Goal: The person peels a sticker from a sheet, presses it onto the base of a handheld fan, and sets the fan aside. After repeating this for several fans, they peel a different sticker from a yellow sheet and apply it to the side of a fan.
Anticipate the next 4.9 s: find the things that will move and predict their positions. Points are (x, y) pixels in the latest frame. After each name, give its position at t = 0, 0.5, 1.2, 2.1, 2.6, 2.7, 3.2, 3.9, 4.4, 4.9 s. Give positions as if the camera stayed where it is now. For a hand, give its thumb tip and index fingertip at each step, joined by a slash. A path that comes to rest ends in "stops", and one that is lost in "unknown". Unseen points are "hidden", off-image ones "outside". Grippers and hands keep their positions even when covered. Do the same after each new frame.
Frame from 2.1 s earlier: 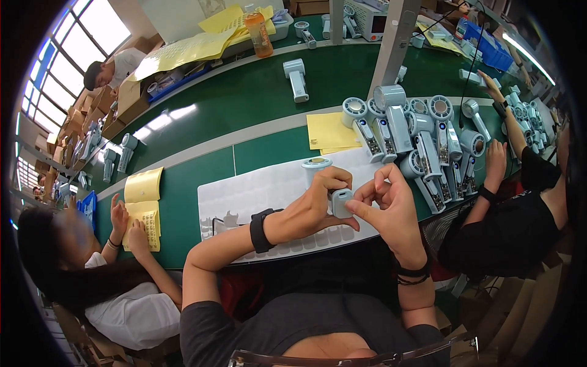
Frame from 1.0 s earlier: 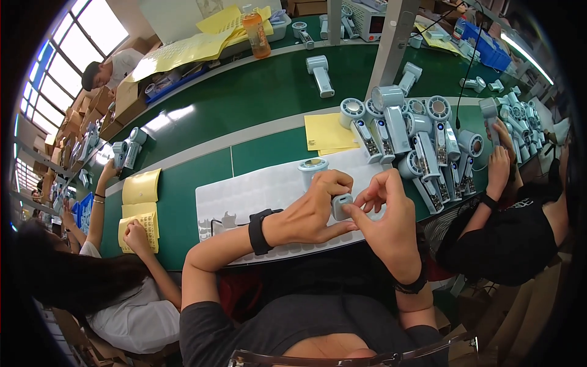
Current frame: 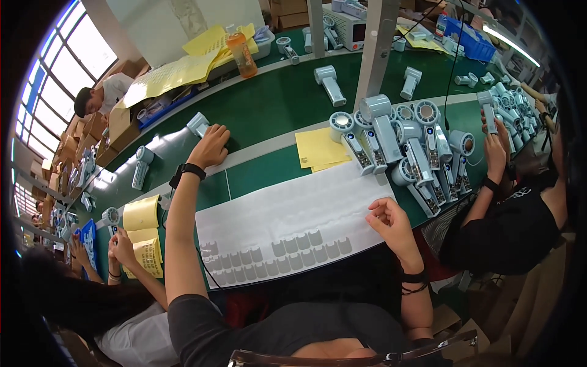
light blue handheld fan: (202, 128) (242, 119) stops
light blue handheld fan: (142, 167) (142, 167) (142, 167) (142, 167) (142, 167) (142, 167) (188, 135) (290, 170) (321, 198) (322, 202)
small grey sticker: (345, 246) (345, 246) (344, 244) (350, 235) (357, 234) (360, 237) (359, 237) (361, 226) (342, 226) (343, 235)
left hand: (224, 148)/(225, 138) (275, 156)/(278, 153) outside/(473, 365) unknown
right hand: (366, 220)/(370, 211) (352, 242)/(351, 235) (345, 244)/(348, 240) (357, 238)/(359, 234) (363, 237)/(366, 231) (365, 236)/(369, 230) (364, 235)/(369, 230) (365, 223)/(383, 205) (351, 222)/(377, 202) (351, 232)/(379, 207)

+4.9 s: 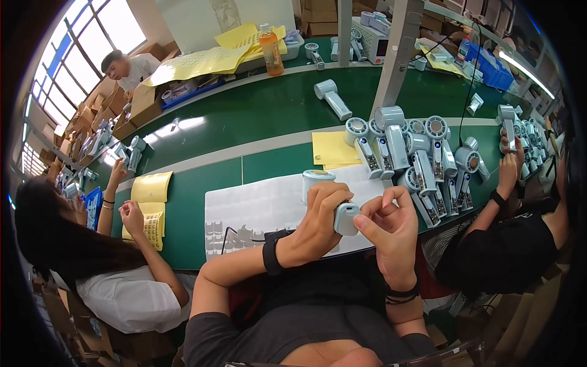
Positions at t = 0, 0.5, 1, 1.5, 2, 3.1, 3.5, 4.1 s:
light blue handheld fan: (330, 195) (329, 196) (326, 197) (327, 192) (327, 187) (238, 118) (246, 122) (246, 122)
light blue handheld fan: (135, 154) (135, 154) (135, 154) (135, 154) (135, 154) (135, 154) (169, 130) (199, 132)
left hand: (348, 216)/(351, 193) (347, 217)/(349, 194) (348, 218)/(349, 199) (355, 235)/(355, 202) (351, 238)/(359, 209) (236, 148)/(242, 141) (186, 141)/(173, 137) (188, 114)/(185, 117)
right hand: (355, 221)/(383, 202) (352, 223)/(382, 204) (349, 225)/(379, 211) (352, 218)/(363, 207) (359, 203)/(364, 215) (327, 235)/(330, 235) (353, 224)/(355, 225) (343, 243)/(340, 238)

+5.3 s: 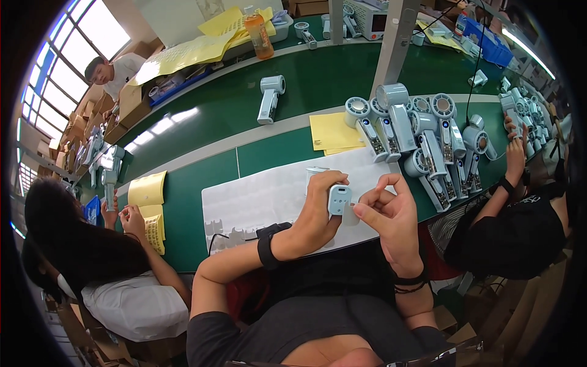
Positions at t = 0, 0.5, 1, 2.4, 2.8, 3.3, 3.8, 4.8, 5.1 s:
light blue handheld fan: (334, 193) (328, 193) hidden (336, 192) (311, 158) (197, 110) (207, 109) stops
small grey sticker: (350, 214) (344, 207) (346, 208) (342, 228) hidden hidden hidden hidden hidden
right hand: (355, 210)/(373, 187) (350, 204)/(378, 187) (351, 205)/(378, 188) (347, 214)/(365, 193) (352, 204)/(359, 187) (357, 212)/(359, 204) (341, 216)/(337, 211) (332, 221)/(331, 215) (330, 220)/(333, 216)

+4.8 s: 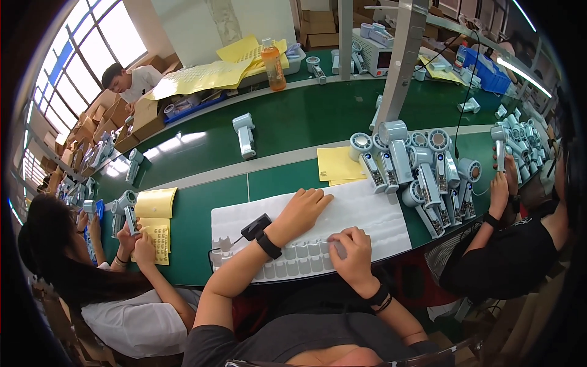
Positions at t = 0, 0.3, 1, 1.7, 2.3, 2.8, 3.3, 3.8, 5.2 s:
light blue handheld fan: hidden hidden hidden hidden hidden (129, 170) (129, 170) (129, 170) (322, 201)
small grey sticker: (338, 249) (338, 248) (349, 198) (343, 220) (345, 222) (348, 225) (353, 218) (365, 211) (366, 232)
left hand: (316, 208)/(330, 198) (317, 208)/(329, 199) (323, 207)/(332, 199) (323, 207)/(331, 199) (322, 207)/(330, 198) (322, 207)/(330, 200) (329, 209)/(334, 204) (181, 147)/(176, 146) (337, 208)/(336, 189)
right hand: (333, 245)/(333, 240) (332, 245)/(335, 241) (347, 231)/(352, 208) (351, 235)/(350, 220) (354, 235)/(352, 222) (357, 234)/(354, 222) (362, 235)/(361, 220) (368, 235)/(370, 216) (372, 230)/(383, 219)

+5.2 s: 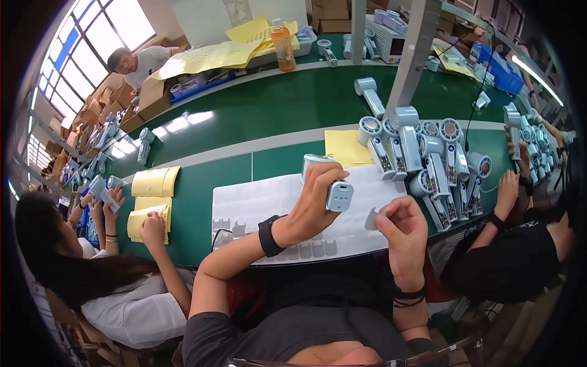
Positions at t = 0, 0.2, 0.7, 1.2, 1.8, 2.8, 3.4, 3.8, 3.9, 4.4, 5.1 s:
light blue handheld fan: (329, 183) (341, 197) (338, 198) (339, 197) (338, 197) (352, 197) (262, 110) (252, 105) (239, 106) (256, 109) (256, 109)
light blue handheld fan: (144, 145) (144, 145) (144, 145) (144, 145) (144, 145) (144, 145) (144, 145) (144, 145) (144, 145) (198, 116) (260, 137)
small grey sticker: (372, 220) (356, 223) (352, 221) (353, 221) (351, 223) (353, 224) hidden hidden hidden hidden hidden
left hand: (343, 193)/(344, 173) (352, 214)/(356, 191) (353, 219)/(356, 194) (353, 220)/(356, 194) (354, 218)/(355, 195) (359, 234)/(362, 203) (285, 136)/(289, 127) (257, 135)/(265, 126) (246, 137)/(256, 127) (209, 134)/(191, 126) (275, 133)/(249, 121)
right hand: (379, 218)/(391, 208) (363, 223)/(385, 198) (356, 224)/(385, 199) (356, 224)/(386, 200) (353, 225)/(384, 205) (353, 215)/(363, 199) (358, 219)/(360, 214) (359, 219)/(360, 216) (359, 219)/(359, 217) (358, 221)/(359, 219) (332, 234)/(326, 228)

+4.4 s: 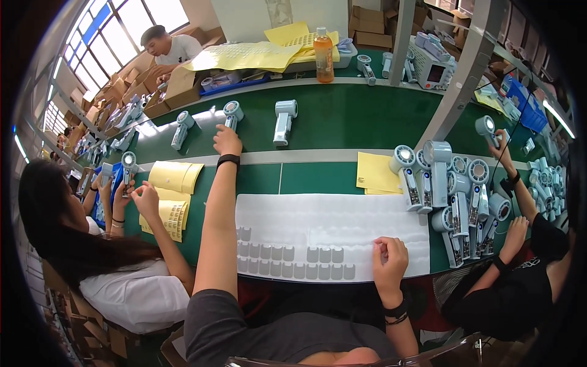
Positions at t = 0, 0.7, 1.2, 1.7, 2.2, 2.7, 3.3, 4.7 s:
light blue handheld fan: (231, 117) (315, 163) (353, 200) (359, 220) (357, 219) (356, 218) (360, 211) (316, 115)
light blue handheld fan: (182, 129) (182, 129) (182, 129) (182, 129) (182, 129) (182, 129) (182, 129) (262, 115)
small grey sticker: (337, 255) (337, 255) (339, 255) (369, 248) (365, 239) (366, 237) (363, 244) hidden
left hand: (235, 133)/(217, 121) (312, 149)/(287, 133) (356, 206)/(347, 174) (363, 257)/(376, 223) (365, 254)/(377, 224) (365, 252)/(376, 223) (368, 252)/(375, 235) (257, 118)/(244, 115)
right hand: (377, 245)/(378, 244) (350, 255)/(345, 248) (342, 256)/(344, 252) (372, 244)/(388, 227) (369, 237)/(395, 223) (368, 236)/(396, 225) (375, 232)/(390, 218) (360, 270)/(356, 263)

